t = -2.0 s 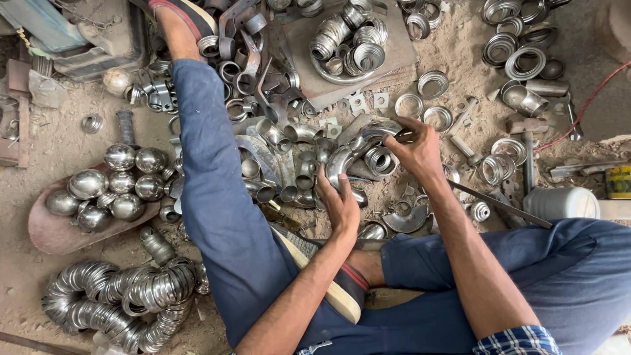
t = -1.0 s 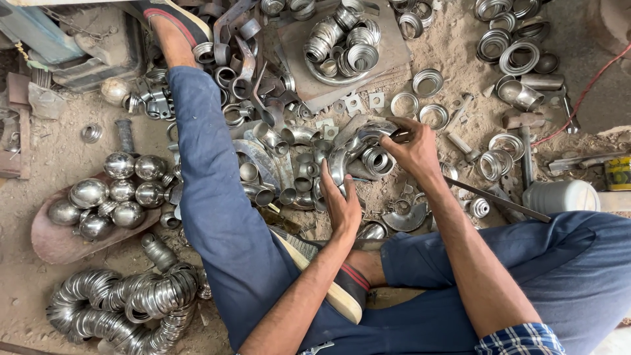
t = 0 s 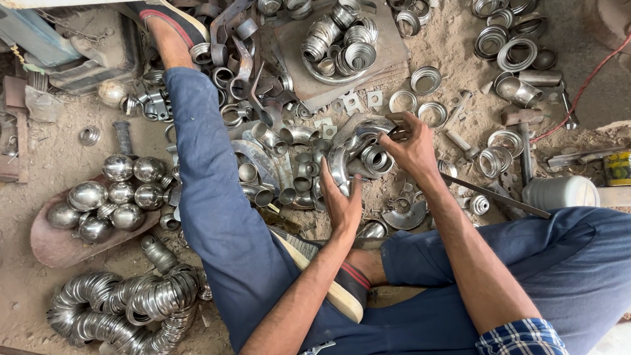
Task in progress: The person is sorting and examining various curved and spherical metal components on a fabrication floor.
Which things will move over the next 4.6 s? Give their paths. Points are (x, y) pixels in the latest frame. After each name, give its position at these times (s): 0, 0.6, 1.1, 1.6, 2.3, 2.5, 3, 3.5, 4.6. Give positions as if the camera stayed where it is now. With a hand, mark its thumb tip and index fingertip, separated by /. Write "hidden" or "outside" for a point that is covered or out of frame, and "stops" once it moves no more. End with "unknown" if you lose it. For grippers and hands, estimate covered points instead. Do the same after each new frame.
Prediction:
steel pipe elbow: (337, 166) (338, 166) (337, 165) (338, 192) (340, 180) (341, 182) (341, 185) (340, 188) hidden
steel pipe elbow: (371, 130) (370, 129) (372, 130) (342, 151) (350, 143) (348, 144) (346, 145) (342, 148) (324, 161)
left hand: (356, 176)/(321, 157) (350, 175)/(322, 156) (341, 173)/(321, 156) (335, 166)/(328, 142) (334, 166)/(333, 159) (332, 163)/(331, 154) (338, 164)/(331, 150) (335, 166)/(322, 151) (326, 174)/(306, 167)
right hand: (381, 135)/(391, 116) (381, 134)/(392, 115) (388, 133)/(394, 115) (356, 147)/(355, 129) (353, 152)/(361, 129) (351, 153)/(361, 129) (350, 155)/(357, 131) (357, 148)/(362, 127) (357, 148)/(366, 138)

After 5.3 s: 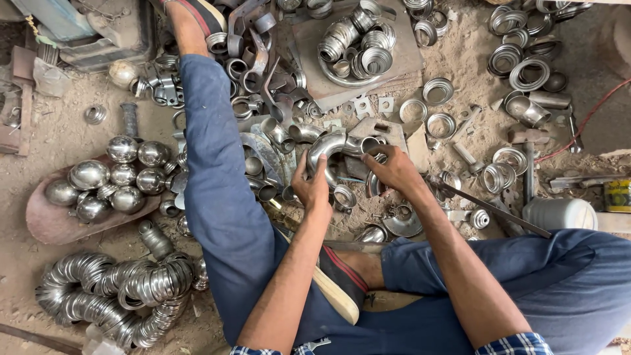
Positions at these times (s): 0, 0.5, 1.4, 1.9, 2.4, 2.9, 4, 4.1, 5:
steel pipe elbow: (374, 183) (374, 183) (374, 183) (374, 183) (374, 183) (375, 171) (373, 146) stops
right hand: (363, 157)/(368, 154) (366, 155)/(372, 152) (363, 160)/(370, 150) (363, 161)/(372, 149) (362, 161)/(370, 149) (368, 148)/(374, 147) (382, 162)/(386, 135) stops

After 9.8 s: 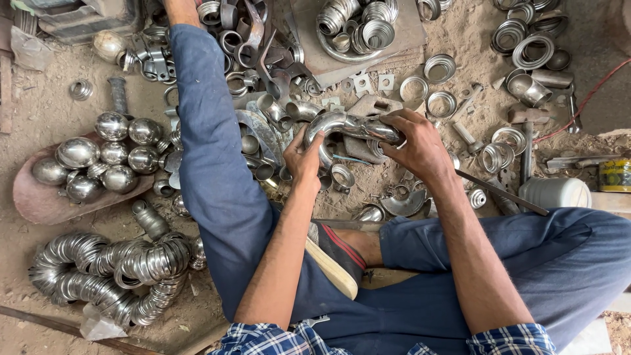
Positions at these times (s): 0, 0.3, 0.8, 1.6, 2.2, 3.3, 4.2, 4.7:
steel pipe elbow: (324, 156) (325, 156) (325, 157) (325, 156) (325, 155) (329, 157) (327, 155) (330, 185)
steel pipe elbow: (325, 121) (325, 122) (327, 122) (326, 122) (326, 122) (329, 124) (327, 121) (344, 152)
steel pipe elbow: (385, 131) (386, 131) (386, 132) (385, 131) (385, 130) (386, 129) (395, 114) (423, 161)
left hand: (321, 134)/(306, 124) (321, 134)/(306, 124) (322, 135)/(306, 125) (322, 135)/(307, 125) (321, 135)/(305, 125) (323, 136)/(311, 129) (321, 132)/(308, 125) (325, 157)/(339, 154)
right hand: (384, 145)/(384, 119) (383, 145)/(384, 120) (384, 146)/(385, 119) (384, 145)/(385, 119) (385, 145)/(384, 118) (386, 145)/(386, 117) (396, 130)/(401, 103) (433, 161)/(417, 158)

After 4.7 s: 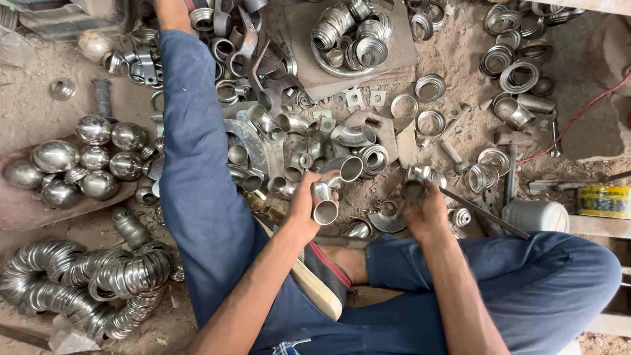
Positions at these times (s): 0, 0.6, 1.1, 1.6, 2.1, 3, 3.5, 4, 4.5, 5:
steel pipe elbow: (324, 202) (342, 200) (339, 193) (277, 158) hidden hidden hidden hidden hidden hidden
steel pipe elbow: (353, 135) (353, 135) (353, 135) (353, 135) (361, 145) (310, 135) (299, 138) stops
steel pipe elbow: (417, 182) (389, 161) (376, 176) (397, 174) hidden hidden hidden hidden hidden hidden
stepped steel ring cover: (430, 88) (430, 88) (430, 88) (430, 88) (430, 88) (430, 88) (441, 106) (379, 137) (346, 171) (346, 163)
thin steel ring: (404, 107) (404, 107) (404, 107) (404, 107) (404, 107) (404, 107) (404, 107) (404, 107) (410, 122) (359, 147)
left hand: (321, 174)/(335, 171) (330, 171)/(346, 165) (338, 165)/(344, 170) (267, 148)/(305, 152) (353, 160)/(357, 134) (326, 155)/(325, 144) (335, 166)/(339, 160) (340, 142)/(362, 139) (334, 152)/(357, 157) (333, 140)/(358, 148)
right hand: (427, 183)/(412, 179) (388, 172)/(395, 157) (374, 178)/(379, 169) (377, 179)/(391, 158) (405, 194)/(411, 162) (394, 171)/(396, 151) (443, 105)/(462, 91) (392, 144)/(394, 124) (426, 118)/(429, 109) (361, 146)/(364, 139)

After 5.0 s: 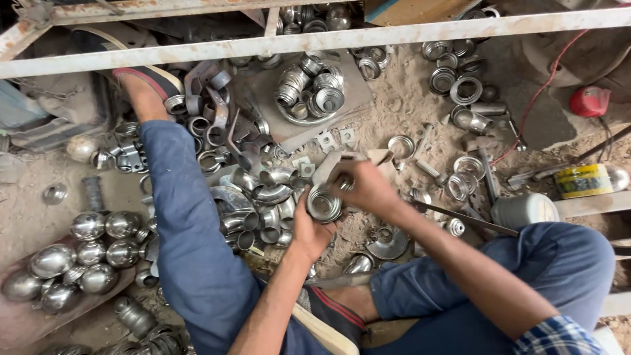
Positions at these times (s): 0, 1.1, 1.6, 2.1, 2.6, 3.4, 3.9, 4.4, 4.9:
stepped steel ring cover: (323, 204) (311, 197) (314, 202) (317, 201) (317, 201) (341, 210) (331, 203) (319, 202) (320, 196)
steel ring cover: (400, 148) (373, 131) (315, 180) hidden hidden hidden hidden hidden hidden
wide steel ring cover: (468, 169) (468, 169) (468, 169) (468, 169) (468, 169) (468, 169) (468, 169) (468, 169) (403, 161)
nested steel rings: (460, 185) (460, 185) (460, 185) (460, 187) (460, 188) (346, 199) hidden hidden hidden
left hand: (305, 187)/(330, 188) (303, 179)/(325, 179) (305, 182)/(326, 186) (308, 186)/(327, 187) (307, 186)/(325, 187) (325, 192)/(343, 189) (323, 193)/(333, 193) (309, 188)/(318, 186) (308, 183)/(319, 182)
right hand: (331, 186)/(332, 179) (388, 148)/(383, 151) (342, 194)/(340, 187) (421, 167)/(424, 152) (471, 181)/(474, 174) (349, 194)/(347, 181) (417, 150)/(414, 146) (468, 172)/(469, 163) (418, 168)/(419, 147)

